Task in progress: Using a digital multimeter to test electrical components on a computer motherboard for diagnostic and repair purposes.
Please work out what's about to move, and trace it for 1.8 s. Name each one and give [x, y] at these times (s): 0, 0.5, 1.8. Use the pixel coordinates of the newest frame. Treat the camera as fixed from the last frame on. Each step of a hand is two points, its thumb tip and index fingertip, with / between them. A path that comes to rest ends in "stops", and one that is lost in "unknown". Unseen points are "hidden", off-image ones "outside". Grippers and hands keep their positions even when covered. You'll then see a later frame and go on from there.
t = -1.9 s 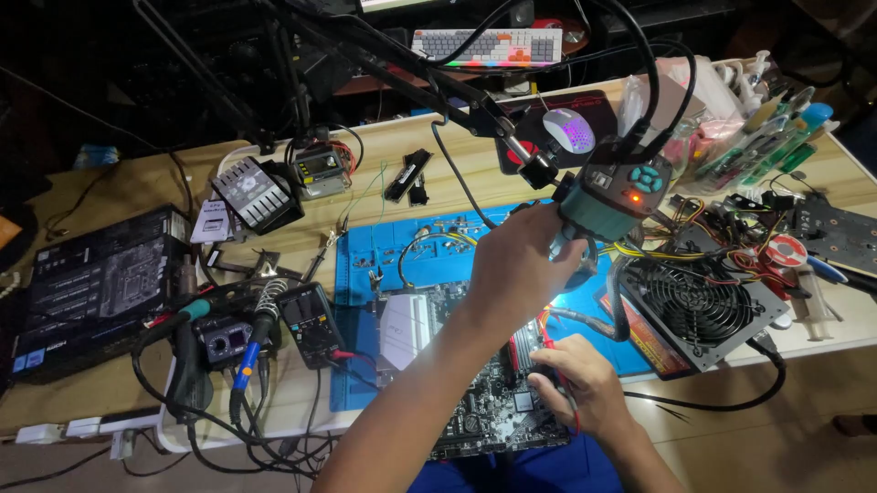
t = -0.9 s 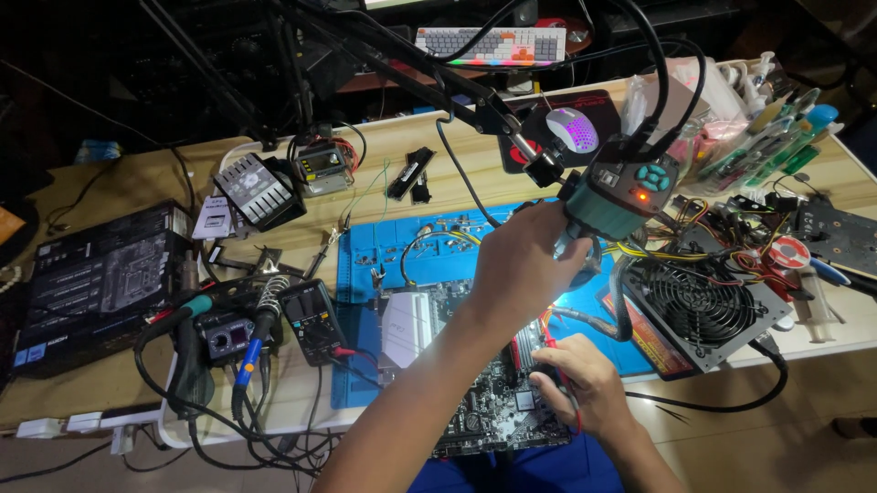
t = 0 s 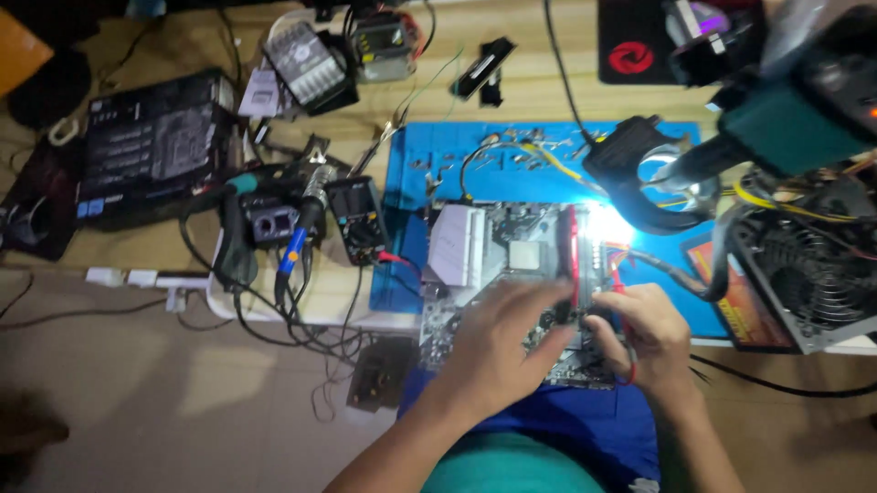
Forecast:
red multimeter test probe: [621, 301] [626, 304] outside
left hand: [572, 328]/[570, 285] [507, 401]/[511, 384] [498, 372]/[503, 348]
right hand: [591, 317]/[596, 299] [613, 308]/[609, 289] outside

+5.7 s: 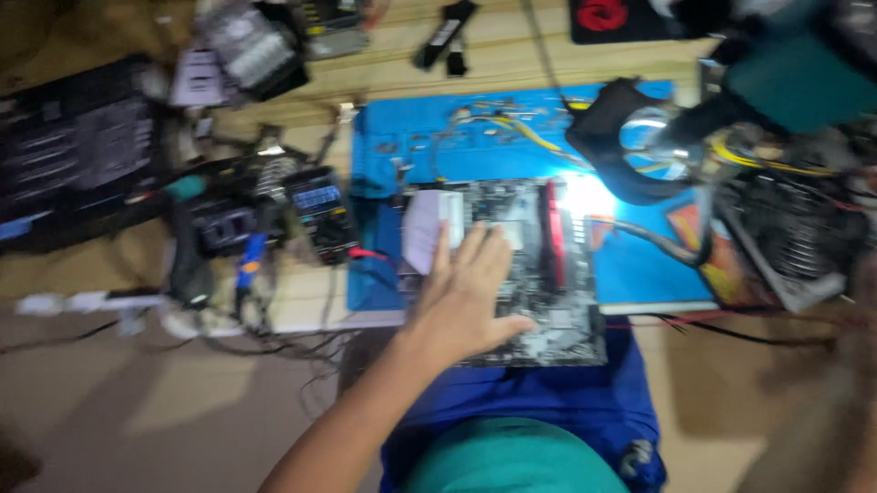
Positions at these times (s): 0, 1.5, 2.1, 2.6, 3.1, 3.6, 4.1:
red multimeter test probe: hidden [811, 414] [664, 394] [668, 389] stops
left hand: [535, 326]/[508, 247] [536, 324]/[516, 239] [535, 316]/[515, 237] [535, 315]/[517, 238] [534, 313]/[517, 238] stops
right hand: [870, 247]/[869, 250] [801, 430]/[797, 373] [635, 383]/[633, 374] [634, 380]/[632, 374] [635, 378]/[633, 366] stops

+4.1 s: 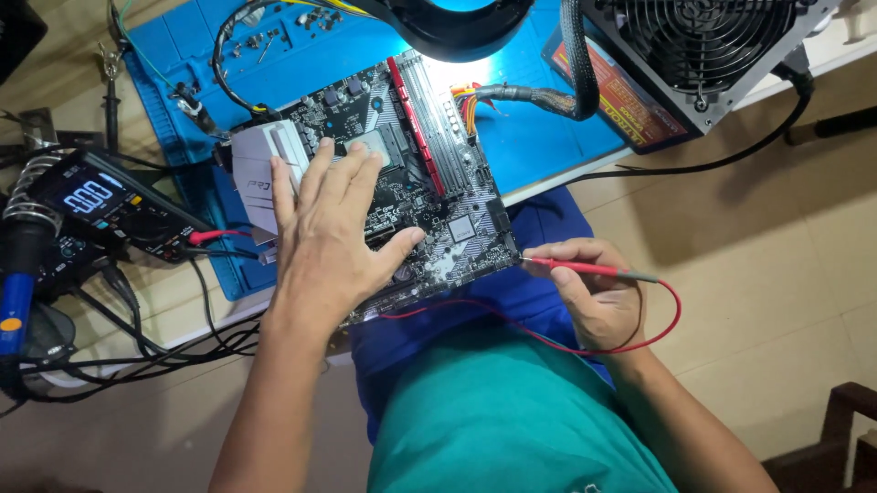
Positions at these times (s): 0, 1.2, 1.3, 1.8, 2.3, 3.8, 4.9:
red multimeter test probe: [589, 268] [584, 261] [583, 262] [581, 265] [589, 259] [487, 87] [473, 86]
right hand: [556, 269]/[554, 254] [544, 264]/[538, 251] [544, 264]/[538, 252] [542, 265]/[537, 255] [550, 259]/[544, 247] [474, 82]/[499, 96] [462, 56]/[509, 102]

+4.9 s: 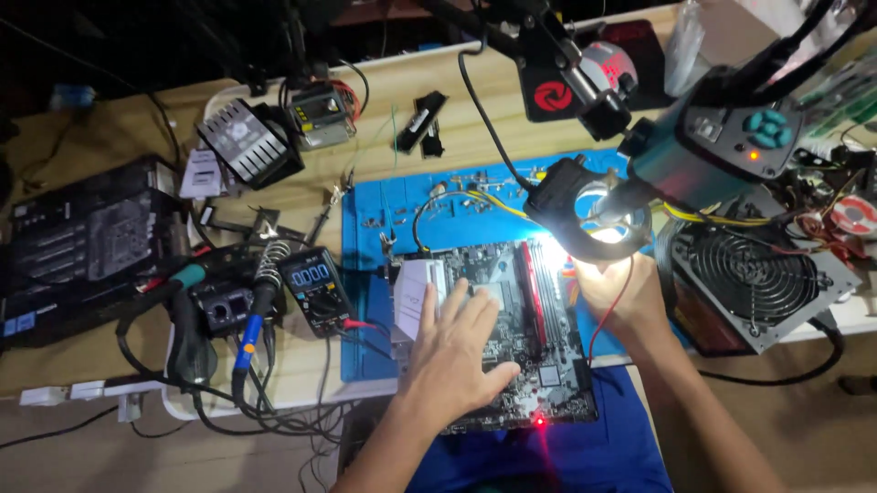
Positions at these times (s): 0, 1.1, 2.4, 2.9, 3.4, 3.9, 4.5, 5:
right hand: [576, 251]/[607, 288] [573, 256]/[577, 260] [569, 256]/[565, 257] [567, 250]/[569, 260] [570, 254]/[573, 240] [570, 259]/[577, 239] [575, 282]/[580, 274] [583, 288]/[587, 288]

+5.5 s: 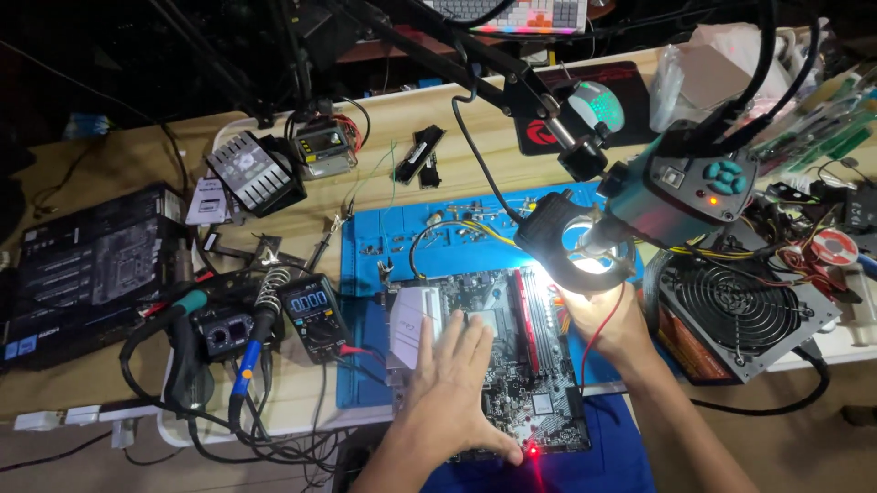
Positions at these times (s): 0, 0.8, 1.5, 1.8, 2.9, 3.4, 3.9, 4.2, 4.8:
red multimeter test probe: [573, 296] [585, 310] [724, 367] [672, 275] [644, 279] stops
teal digital microscope with ring light: [667, 196] [667, 196] [667, 196] [667, 196] [670, 221] stops
left hand: [528, 461]/[492, 324] [542, 465]/[491, 328] [542, 428]/[493, 326] [540, 425]/[494, 327] [542, 433]/[495, 329] stops
right hand: [557, 274]/[561, 284] [564, 306]/[566, 319] [704, 373]/[690, 363] [620, 265]/[664, 235] [597, 262]/[605, 249] [599, 261]/[609, 240] [602, 261]/[608, 239] [598, 266]/[605, 243] [597, 264]/[608, 235]

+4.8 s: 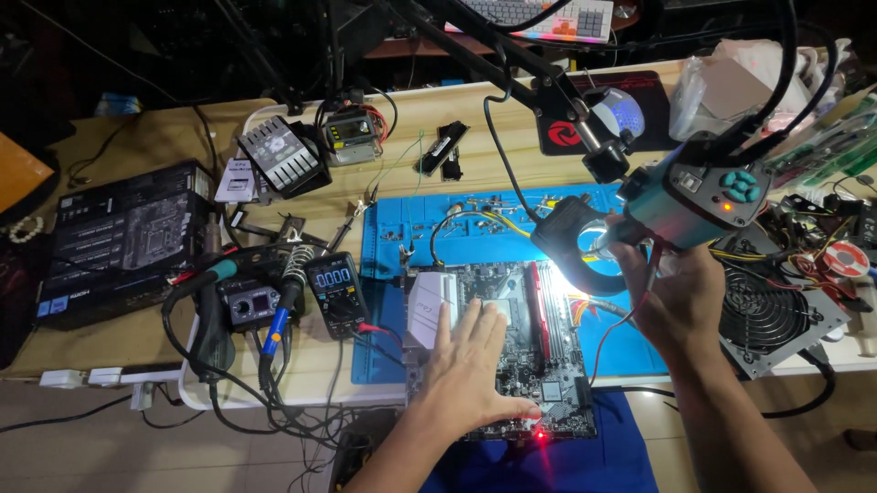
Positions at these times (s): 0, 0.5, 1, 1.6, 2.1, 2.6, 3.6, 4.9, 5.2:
teal digital microscope with ring light: [681, 204] [680, 203] [675, 210] [680, 213] [680, 210] [680, 211] [702, 200] [687, 200] [683, 202]
right hand: [612, 245]/[625, 219] [614, 243]/[623, 219] [612, 251]/[621, 222] [616, 254]/[615, 239] [615, 253]/[619, 229] [614, 253]/[621, 226] [626, 236]/[630, 222] [618, 234]/[625, 218] [619, 237]/[624, 216]

